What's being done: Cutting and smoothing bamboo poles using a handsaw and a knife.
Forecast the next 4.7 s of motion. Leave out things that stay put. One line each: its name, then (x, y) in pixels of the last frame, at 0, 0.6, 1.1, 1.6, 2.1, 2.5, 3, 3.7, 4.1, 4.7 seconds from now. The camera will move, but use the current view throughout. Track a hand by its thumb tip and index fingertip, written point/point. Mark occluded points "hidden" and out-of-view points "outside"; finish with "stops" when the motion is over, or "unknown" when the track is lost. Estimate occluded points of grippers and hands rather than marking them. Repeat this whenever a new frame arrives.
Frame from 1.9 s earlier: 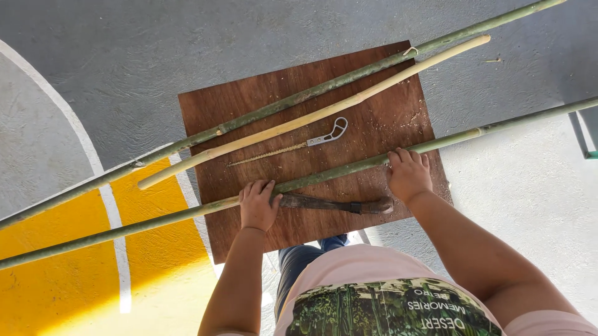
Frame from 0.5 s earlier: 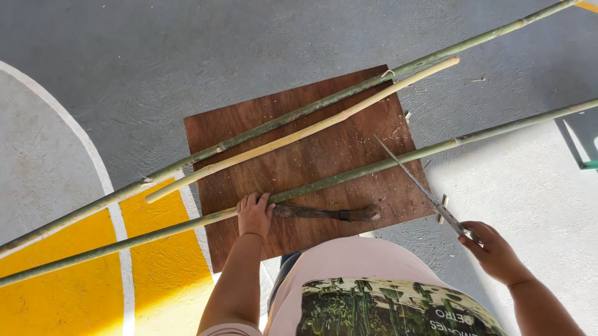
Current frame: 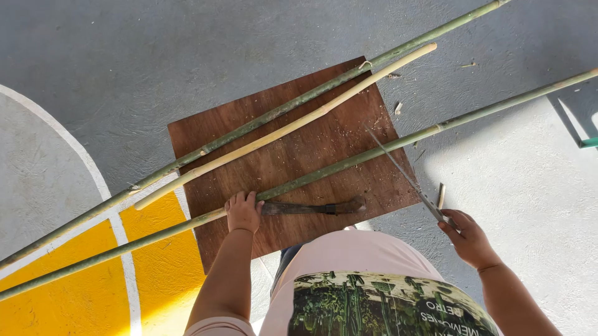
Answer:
narrow handsaw with grey handle: (419, 192) (431, 168) (403, 137) (415, 133) (415, 127) (412, 136) (407, 137) (433, 168) (439, 178) (438, 181)
long slender green bamboo pole: (299, 182) (324, 175) (356, 191) (357, 179) (361, 179) (356, 181) (343, 182) (351, 175) (361, 166) (383, 159)
left hand: (262, 203)/(254, 193) (307, 188)/(302, 176) (338, 202)/(332, 188) (340, 192)/(334, 181) (346, 191)/(340, 180) (340, 190)/(333, 177) (323, 195)/(319, 181) (331, 186)/(329, 176) (344, 176)/(343, 165) (366, 171)/(376, 152)
right hand: (441, 225)/(442, 214) (439, 208)/(443, 201) (420, 169)/(428, 165) (427, 163)/(431, 155) (430, 159)/(433, 154) (426, 164)/(431, 166) (424, 167)/(429, 168) (443, 199)/(449, 205) (453, 213)/(456, 214) (457, 217)/(455, 204)

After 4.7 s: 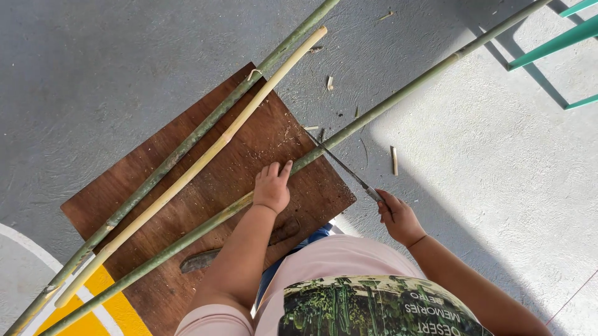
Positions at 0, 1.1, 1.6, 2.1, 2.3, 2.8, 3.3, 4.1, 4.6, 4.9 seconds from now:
narrow handsaw with grey handle: (353, 175) (359, 174) (350, 163) (350, 162) (351, 164) (350, 164) (349, 163) (345, 158) stops
left hand: (285, 184)/(288, 161) (324, 158)/(313, 148) stops
right hand: (379, 205)/(377, 191) (383, 216)/(377, 193) (376, 204)/(369, 182) (377, 204)/(370, 183) (377, 204)/(370, 183) (378, 204)/(371, 182) (377, 205)/(370, 183) (373, 199)/(366, 178) stops

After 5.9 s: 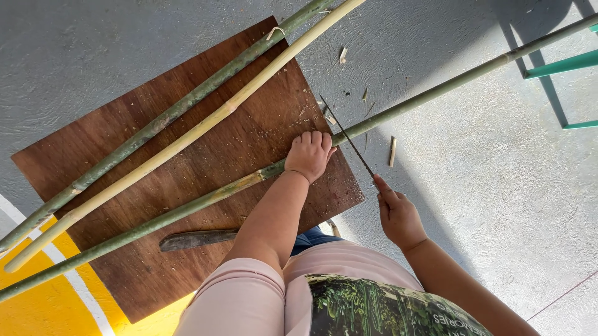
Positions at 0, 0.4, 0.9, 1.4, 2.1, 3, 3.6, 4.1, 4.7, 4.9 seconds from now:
narrow handsaw with grey handle: (356, 151) (354, 148) (354, 147) (352, 144) (347, 136) (352, 145) (363, 149) (362, 159) (358, 149) (352, 142)
right hand: (379, 199)/(376, 176) (378, 195)/(374, 173) (378, 193)/(374, 170) (375, 189)/(371, 167) (371, 180)/(368, 157) (367, 193)/(376, 164) (384, 196)/(391, 180) (381, 202)/(386, 195) (374, 194)/(383, 194) (370, 187)/(378, 189)

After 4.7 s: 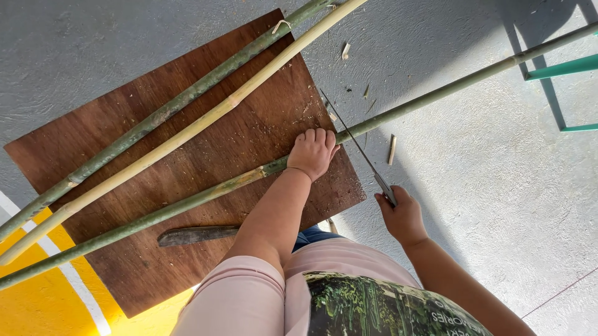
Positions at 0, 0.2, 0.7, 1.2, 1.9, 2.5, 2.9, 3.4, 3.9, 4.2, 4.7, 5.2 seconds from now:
narrow handsaw with grey handle: (361, 151) (355, 144) (355, 142) (354, 142) (361, 154) (361, 155) (359, 150) (346, 130) (346, 129) (356, 147) (341, 120) (365, 147)
left hand: (337, 148)/(326, 135) (337, 148)/(326, 136) (337, 148)/(327, 135) (337, 148)/(327, 135) (337, 147)/(326, 135) (336, 147)/(324, 136) (335, 146)/(324, 134) (335, 147)/(325, 134) (335, 145)/(323, 136) (335, 145)/(324, 134) (321, 125)/(313, 134) (316, 127)/(309, 136)
right hand: (376, 197)/(385, 196) (372, 190)/(380, 191) (371, 189)/(378, 191) (370, 188)/(377, 190) (377, 201)/(383, 201) (375, 201)/(383, 201) (374, 198)/(381, 199) (363, 175)/(372, 177) (363, 176)/(371, 177) (372, 194)/(379, 194) (356, 164)/(364, 167) (373, 203)/(380, 201)

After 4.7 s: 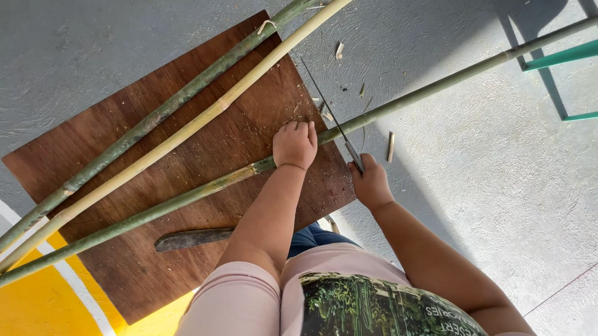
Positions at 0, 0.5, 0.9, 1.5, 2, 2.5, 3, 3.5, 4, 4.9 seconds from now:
narrow handsaw with grey handle: (335, 120) (360, 146) (350, 160) (336, 131) (330, 124) (334, 131) (344, 142) (357, 165) (352, 151) (340, 132)
right hand: (351, 164)/(360, 166) (369, 202)/(376, 200) (362, 208)/(368, 208) (351, 178)/(358, 179) (349, 168)/(356, 167) (353, 176)/(358, 176) (360, 189)/(367, 188) (376, 207)/(383, 203) (370, 196)/(377, 195) (358, 175)/(365, 174)

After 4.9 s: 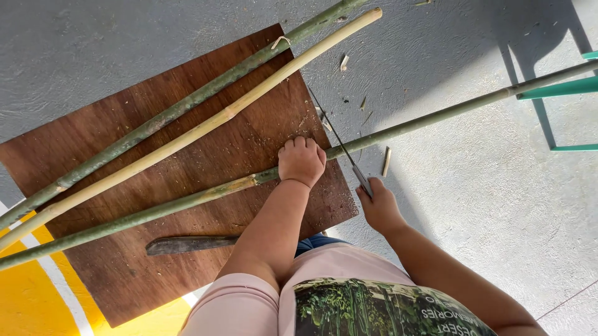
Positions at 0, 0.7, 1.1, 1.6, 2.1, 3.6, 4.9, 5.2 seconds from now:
narrow handsaw with grey handle: (343, 147) (336, 137) (361, 175) (359, 168) (347, 153) (361, 170) (361, 172) (344, 135)
right hand: (358, 190)/(365, 189) (360, 165)/(356, 181) (386, 209)/(381, 223) (385, 208)/(380, 221) (369, 186)/(365, 200) (389, 215)/(385, 228) (386, 218)/(383, 230) (362, 178)/(361, 191)

